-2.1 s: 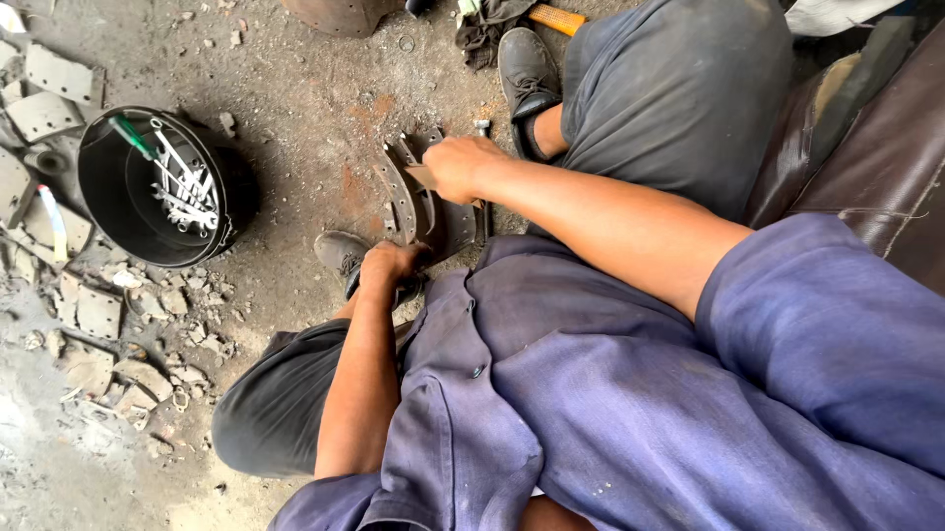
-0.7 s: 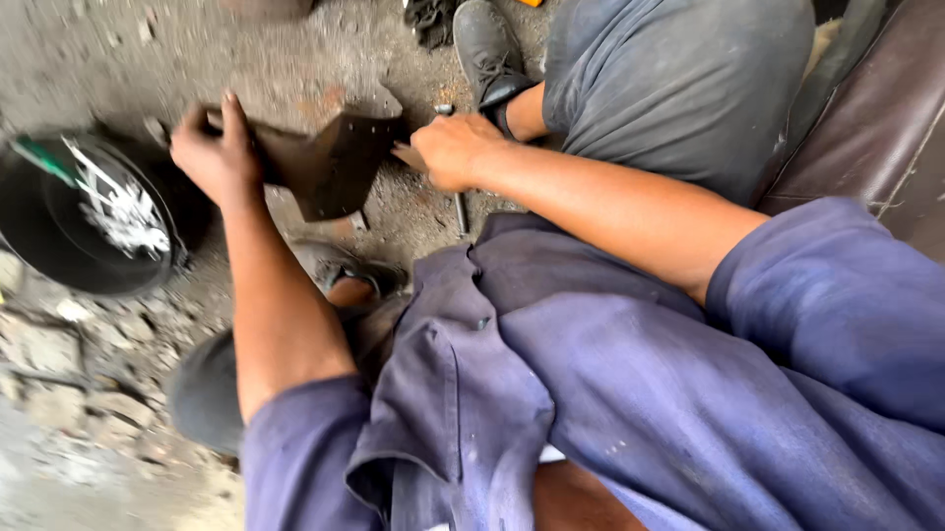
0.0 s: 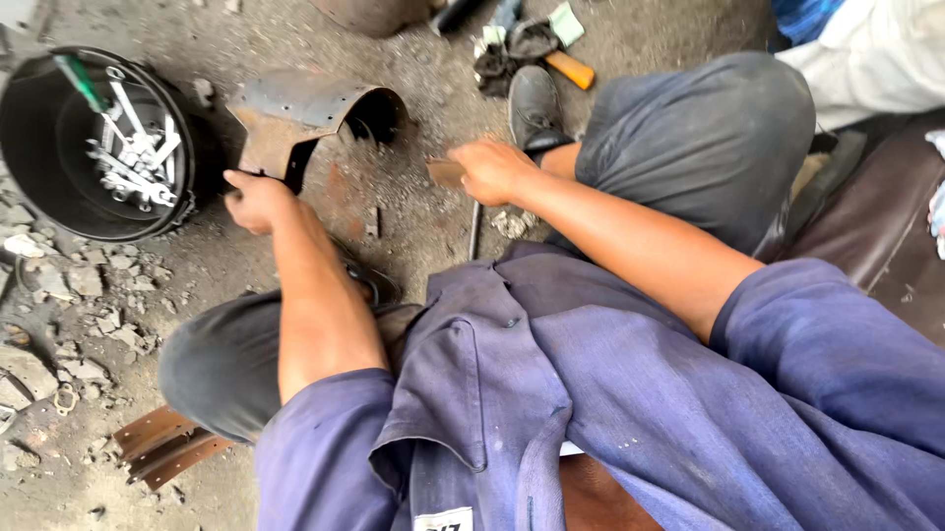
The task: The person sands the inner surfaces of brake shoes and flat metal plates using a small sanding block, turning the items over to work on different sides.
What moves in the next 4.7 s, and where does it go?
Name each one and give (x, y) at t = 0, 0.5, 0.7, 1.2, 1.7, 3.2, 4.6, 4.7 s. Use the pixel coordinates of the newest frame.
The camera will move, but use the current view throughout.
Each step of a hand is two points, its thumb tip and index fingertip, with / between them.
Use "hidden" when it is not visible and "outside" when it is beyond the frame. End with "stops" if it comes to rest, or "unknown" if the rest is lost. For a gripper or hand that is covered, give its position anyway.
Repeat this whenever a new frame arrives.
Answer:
rusty curved brake shoe: (313, 121) (328, 139) (316, 129) (288, 137) (296, 142) (302, 139) (342, 170) (341, 170)
small brown sanding block: (444, 173) (423, 150) (393, 109) (285, 106) (265, 80) (308, 114) (327, 57) (327, 59)
left hand: (219, 168)/(231, 190) (229, 170)/(239, 182) (226, 147)/(254, 156) (219, 146)/(254, 157) (210, 154)/(264, 159) (209, 156)/(258, 143) (260, 228)/(285, 234) (259, 221)/(287, 235)
right hand: (471, 180)/(459, 166) (442, 159)/(431, 131) (404, 121)/(385, 86) (306, 130)/(273, 118) (298, 98)/(260, 87) (331, 142)/(292, 128) (315, 65)/(313, 58) (327, 67)/(331, 64)

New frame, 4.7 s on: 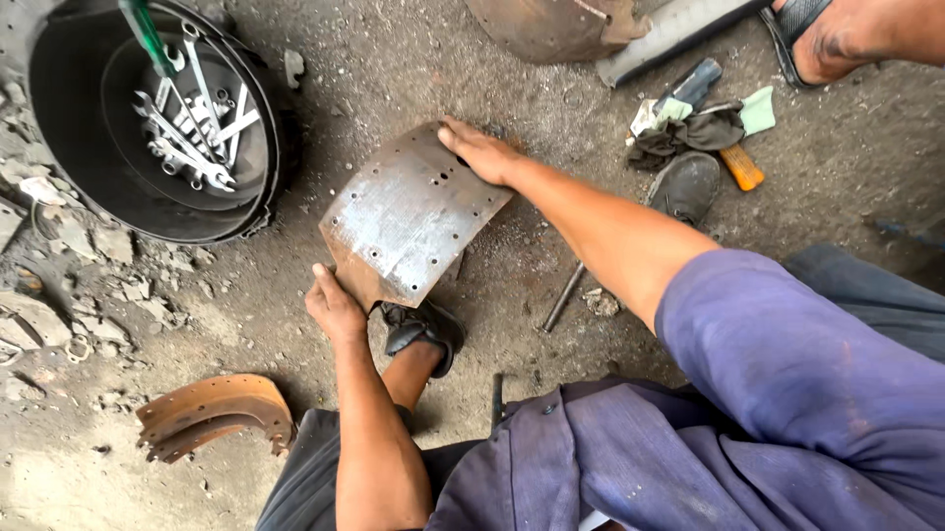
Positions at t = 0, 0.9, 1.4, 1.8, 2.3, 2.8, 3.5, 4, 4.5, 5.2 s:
rusty curved brake shoe: (413, 215) (412, 229) (405, 241) (389, 216) (406, 214) (409, 222) (399, 215) (401, 207) (407, 221) (408, 218)
small brown sanding block: (431, 118) (424, 127) (421, 131) (454, 141) (497, 153) hidden hidden hidden hidden hidden
left hand: (322, 266)/(346, 275) (329, 263)/(346, 267) (323, 264)/(342, 278) (310, 253)/(332, 266) (316, 235)/(339, 247) (325, 231)/(344, 259) (323, 225)/(342, 253) (324, 222)/(341, 252) (316, 237)/(333, 261) (321, 216)/(327, 226)
right hand: (430, 136)/(432, 107) (428, 159)/(430, 121) (408, 156)/(409, 120) (442, 233)/(454, 179) (491, 166)/(489, 147) (444, 198)/(452, 154) (428, 257)/(412, 197) (431, 265)/(407, 212) (443, 148)/(435, 122) (448, 166)/(451, 134)

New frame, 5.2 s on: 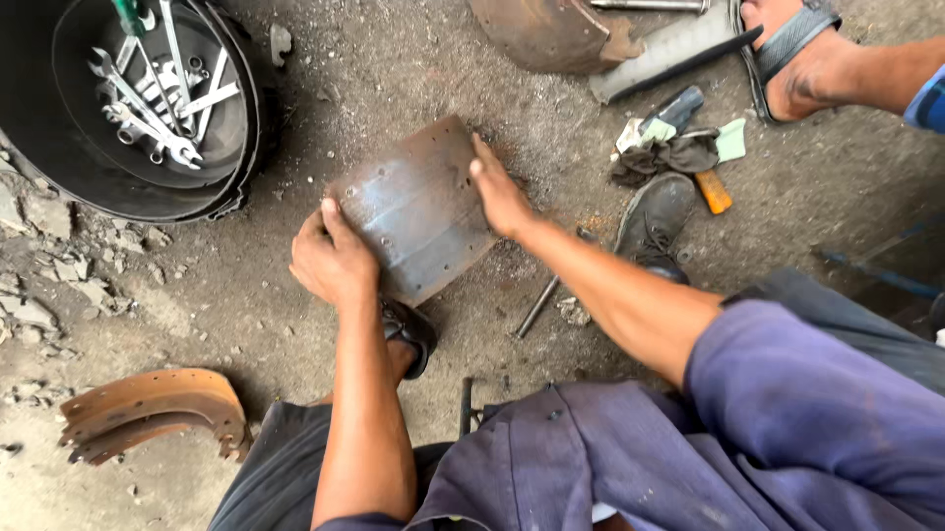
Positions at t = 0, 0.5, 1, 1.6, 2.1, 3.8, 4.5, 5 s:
rusty curved brake shoe: (413, 209) (411, 209) (414, 185) (454, 128) (506, 128) hidden (448, 167) (440, 138)
small brown sanding block: hidden hidden (530, 166) (513, 271) (514, 246) (469, 214) (418, 213) (422, 193)
left hand: (324, 196)/(323, 209) (324, 203)/(328, 219) (396, 210)/(312, 183) (450, 176)/(383, 107) (487, 207)/(472, 77) unknown
right hand: (459, 161)/(461, 130) (467, 161)/(463, 139) (499, 145)/(496, 132) (500, 261)/(489, 240) (509, 249)/(505, 226) (483, 219)/(461, 211) (436, 228)/(420, 204) (443, 205)/(427, 185)

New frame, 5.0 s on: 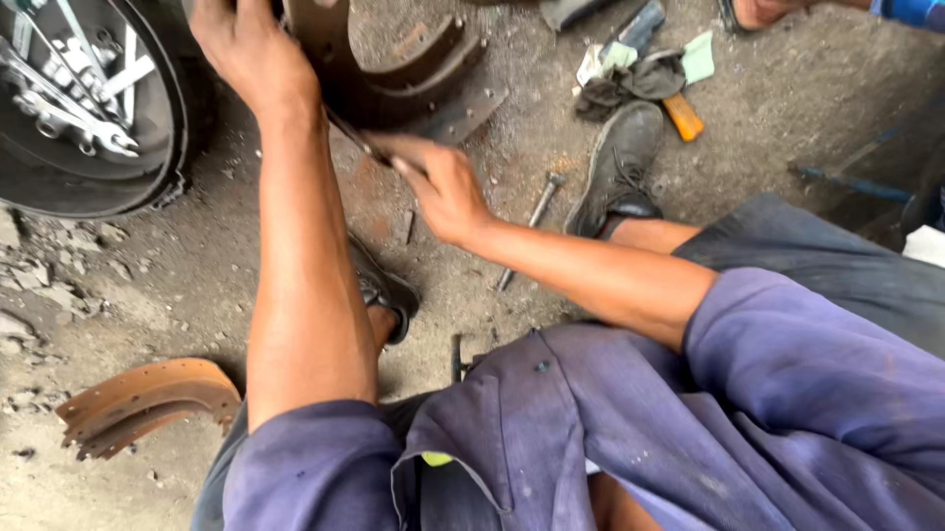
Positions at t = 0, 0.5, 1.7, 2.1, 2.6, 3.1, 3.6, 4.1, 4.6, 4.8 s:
rusty curved brake shoe: (387, 86) (383, 92) (416, 52) (376, 145) (333, 152) (326, 73) (329, 140) (357, 148) (387, 150) (383, 150)
small brown sanding block: (376, 148) (414, 147) (447, 134) (415, 197) (430, 180) (379, 132) (367, 163) (451, 193) (513, 97) (467, 143)
left hand: outside outside outside (270, 66)/(280, 67) (213, 129)/(156, 94) (236, 34)/(249, 34) (245, 96)/(250, 98) (233, 105)/(248, 102) (234, 140)/(235, 142) (236, 126)/(250, 126)
right hand: (402, 157)/(382, 139) (451, 151)/(412, 142) (478, 157)/(459, 130) (427, 219)/(421, 186) (441, 201)/(429, 179) (393, 132)/(390, 113) (380, 145)/(364, 151) (457, 195)/(442, 190) (525, 152)/(506, 114) (469, 187)/(442, 153)

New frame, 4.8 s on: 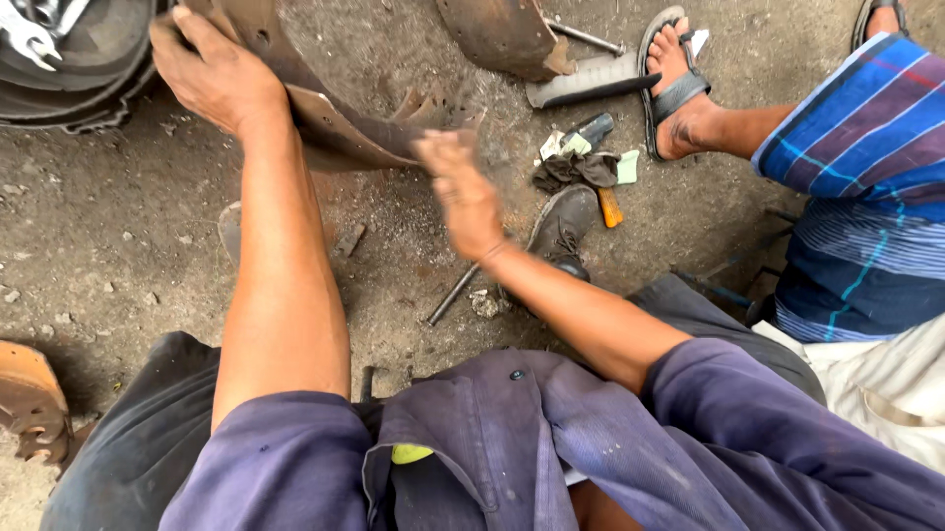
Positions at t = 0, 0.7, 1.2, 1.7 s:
rusty curved brake shoe: (337, 118) (364, 111) (360, 122) (330, 87)
small brown sanding block: (447, 140) (453, 125) (383, 48) (447, 131)
left hand: (180, 18)/(187, 27) (335, 6)/(310, 8) (376, 80)/(312, 53) outside
right hand: (438, 178)/(417, 141) (464, 113)/(454, 102) (419, 22)/(393, 19) (474, 99)/(457, 97)

